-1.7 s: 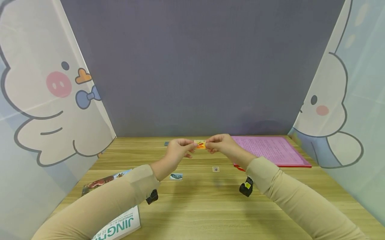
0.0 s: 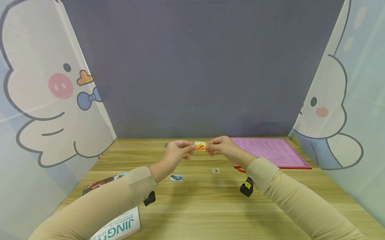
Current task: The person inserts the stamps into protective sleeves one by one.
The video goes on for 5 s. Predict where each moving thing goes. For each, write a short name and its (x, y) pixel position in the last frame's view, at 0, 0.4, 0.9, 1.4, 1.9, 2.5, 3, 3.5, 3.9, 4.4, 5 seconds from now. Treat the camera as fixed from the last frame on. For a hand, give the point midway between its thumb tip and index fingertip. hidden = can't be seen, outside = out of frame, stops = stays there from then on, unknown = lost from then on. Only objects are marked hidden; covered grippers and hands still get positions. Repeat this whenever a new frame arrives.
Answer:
orange stamp in clear sleeve: (201, 147) (201, 147) (200, 148) (200, 150) (200, 155) (199, 164) (198, 172) (199, 175) stops
left hand: (195, 147) (195, 148) (195, 150) (195, 151) (193, 156) (193, 166) (192, 176) (192, 179) (191, 180) (192, 179) (205, 182)
right hand: (205, 149) (205, 150) (204, 148) (205, 151) (204, 157) (203, 166) (203, 174) (203, 178) (203, 178) (203, 176) (212, 165)

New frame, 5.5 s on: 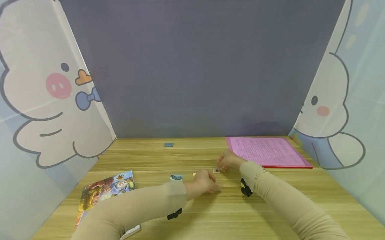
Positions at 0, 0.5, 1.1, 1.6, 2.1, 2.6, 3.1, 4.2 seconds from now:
small white-bordered stamp: (216, 171) (216, 170) (217, 170) (217, 168) (217, 166) (218, 158) (218, 148) (213, 142)
clear protective sleeve: (219, 185) (219, 185) (220, 186) (219, 186) (219, 182) (216, 173) (210, 159) (204, 146)
left hand: (217, 190) (219, 192) (220, 196) (218, 195) (219, 190) (216, 179) (211, 164) (205, 149)
right hand: (218, 170) (218, 172) (219, 173) (219, 173) (219, 170) (219, 161) (220, 151) (213, 143)

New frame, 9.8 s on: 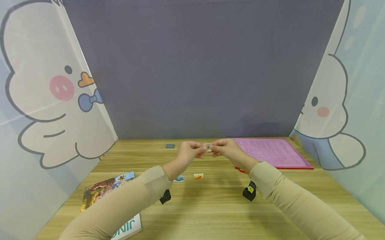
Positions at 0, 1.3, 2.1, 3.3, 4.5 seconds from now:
small white-bordered stamp: (208, 147) (208, 147) (208, 148) (208, 149) (218, 159)
clear protective sleeve: (208, 147) (208, 147) (208, 148) (208, 149) (218, 159)
left hand: (206, 150) (203, 149) (204, 150) (204, 151) (215, 162)
right hand: (210, 149) (211, 149) (210, 151) (212, 151) (223, 161)

